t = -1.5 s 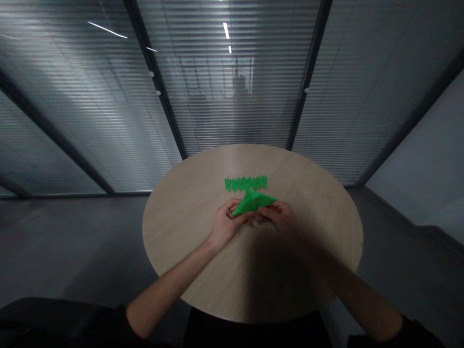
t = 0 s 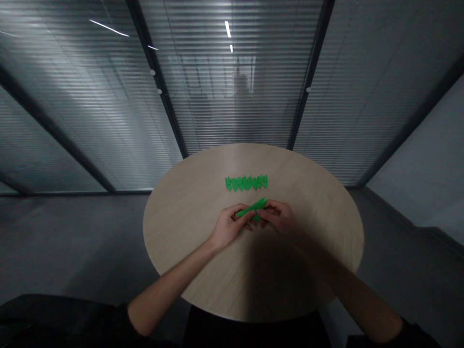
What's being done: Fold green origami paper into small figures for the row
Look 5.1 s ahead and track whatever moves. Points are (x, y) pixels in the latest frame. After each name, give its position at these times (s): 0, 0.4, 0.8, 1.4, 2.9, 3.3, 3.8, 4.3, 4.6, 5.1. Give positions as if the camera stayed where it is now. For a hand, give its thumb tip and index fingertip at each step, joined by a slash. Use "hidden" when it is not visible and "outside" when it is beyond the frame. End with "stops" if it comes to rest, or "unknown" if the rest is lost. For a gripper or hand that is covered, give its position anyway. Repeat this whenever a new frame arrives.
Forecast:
left hand: (256, 213)/(256, 216) (258, 216)/(256, 217) (257, 214)/(256, 219) (257, 216)/(256, 220) (254, 210)/(251, 219) (251, 208)/(248, 217) (250, 206)/(248, 215) (248, 204)/(246, 214) (251, 205)/(247, 214) (250, 204)/(251, 217)
right hand: (256, 212)/(260, 214) (259, 206)/(263, 214) (259, 206)/(264, 215) (260, 206)/(264, 216) (251, 215)/(255, 220) (250, 220)/(257, 226) (249, 219)/(254, 224) (251, 220)/(250, 221) (248, 222)/(251, 225) (254, 217)/(254, 219)

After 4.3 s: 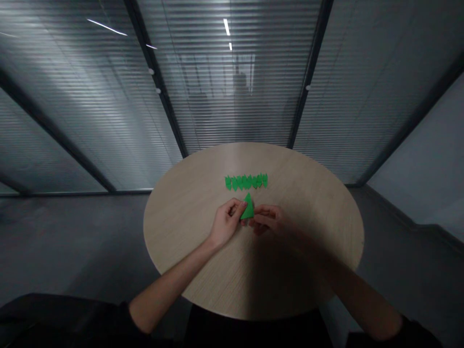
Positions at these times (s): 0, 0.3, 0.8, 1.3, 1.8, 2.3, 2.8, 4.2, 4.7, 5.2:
green origami paper: (248, 208) (249, 210) (249, 209) (250, 210) (251, 208) (251, 205) (252, 205) (255, 205) stops
right hand: (251, 218)/(250, 220) (249, 221)/(251, 224) (254, 215)/(254, 217) (253, 222)/(256, 211) (254, 216)/(259, 212) (254, 215)/(259, 211) (256, 213)/(262, 211) (251, 218)/(253, 217) (254, 212)/(257, 215) (255, 211)/(258, 215)

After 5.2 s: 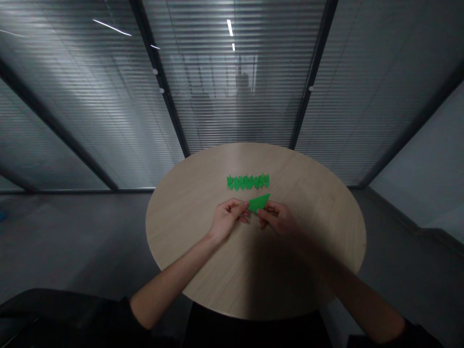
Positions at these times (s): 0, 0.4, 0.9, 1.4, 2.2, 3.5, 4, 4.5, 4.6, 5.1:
green origami paper: (257, 203) (258, 204) (254, 213) (254, 223) (256, 216) (255, 213) (255, 209) stops
left hand: (250, 203)/(247, 209) (252, 203)/(250, 205) (257, 210)/(254, 217) (261, 215)/(257, 221) (259, 215)/(256, 220) (248, 206)/(248, 208) (245, 202)/(244, 200) (256, 214)/(251, 209) (256, 214)/(252, 210) (255, 211)/(255, 213)
right hand: (256, 212)/(260, 215) (255, 213)/(258, 216) (250, 221)/(253, 224) (257, 209)/(260, 216) (261, 203)/(264, 215) (261, 204)/(263, 213) (258, 210)/(260, 212) (256, 212)/(259, 212) (257, 210)/(259, 211) (257, 212)/(256, 210)

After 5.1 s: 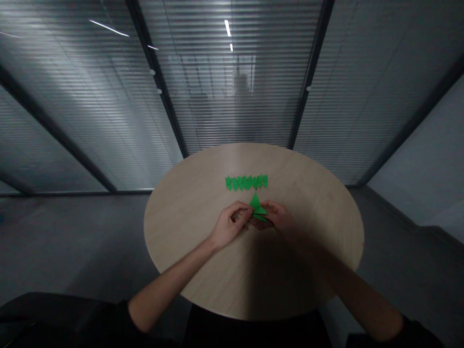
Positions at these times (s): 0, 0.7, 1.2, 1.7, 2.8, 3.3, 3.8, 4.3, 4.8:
green origami paper: (257, 208) (256, 210) (257, 212) (256, 213) (253, 210) (253, 216) (257, 220) (256, 219) (253, 214)
left hand: (253, 211)/(253, 214) (254, 211)/(250, 204) (252, 211)/(254, 210) (254, 211)/(250, 207) (250, 207)/(247, 213) (252, 208)/(250, 216) stops
right hand: (255, 213)/(255, 210) (253, 212)/(256, 213) (255, 211)/(256, 213) (256, 207)/(254, 210) (251, 217)/(255, 221) stops

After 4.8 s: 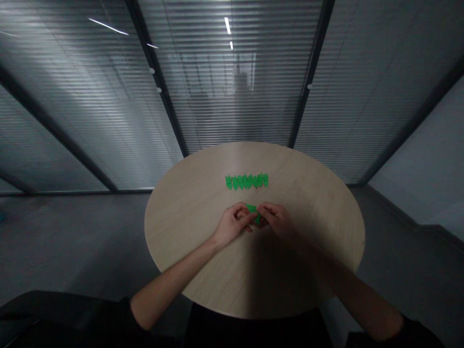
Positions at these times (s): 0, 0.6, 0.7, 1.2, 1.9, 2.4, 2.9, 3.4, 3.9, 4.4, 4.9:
green origami paper: (254, 213) (254, 207) (256, 209) (260, 216) (262, 222) (261, 223) (255, 217) (253, 214) (255, 209) stops
left hand: (259, 214)/(251, 216) (260, 216)/(258, 221) (260, 218)/(258, 224) (266, 226)/(261, 230) (266, 233)/(260, 233) (264, 223)/(259, 231) (259, 216)/(254, 225) (255, 210)/(251, 219) (259, 214)/(254, 224) (258, 213)/(252, 227) (254, 208)/(253, 222)

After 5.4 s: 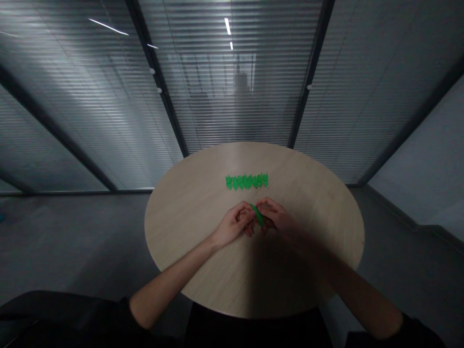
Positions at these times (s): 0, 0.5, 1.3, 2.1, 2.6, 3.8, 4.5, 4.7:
left hand: (256, 212)/(254, 216) (250, 208)/(245, 210) (251, 214)/(251, 207) (251, 220)/(253, 209) (252, 219)/(253, 213) (250, 220)/(255, 214) (251, 212)/(252, 209) (252, 212)/(251, 209)
right hand: (256, 207)/(257, 209) (254, 212)/(252, 210) (253, 214)/(257, 212) (258, 214)/(258, 213) (259, 216)/(257, 214) (259, 220)/(255, 212) stops

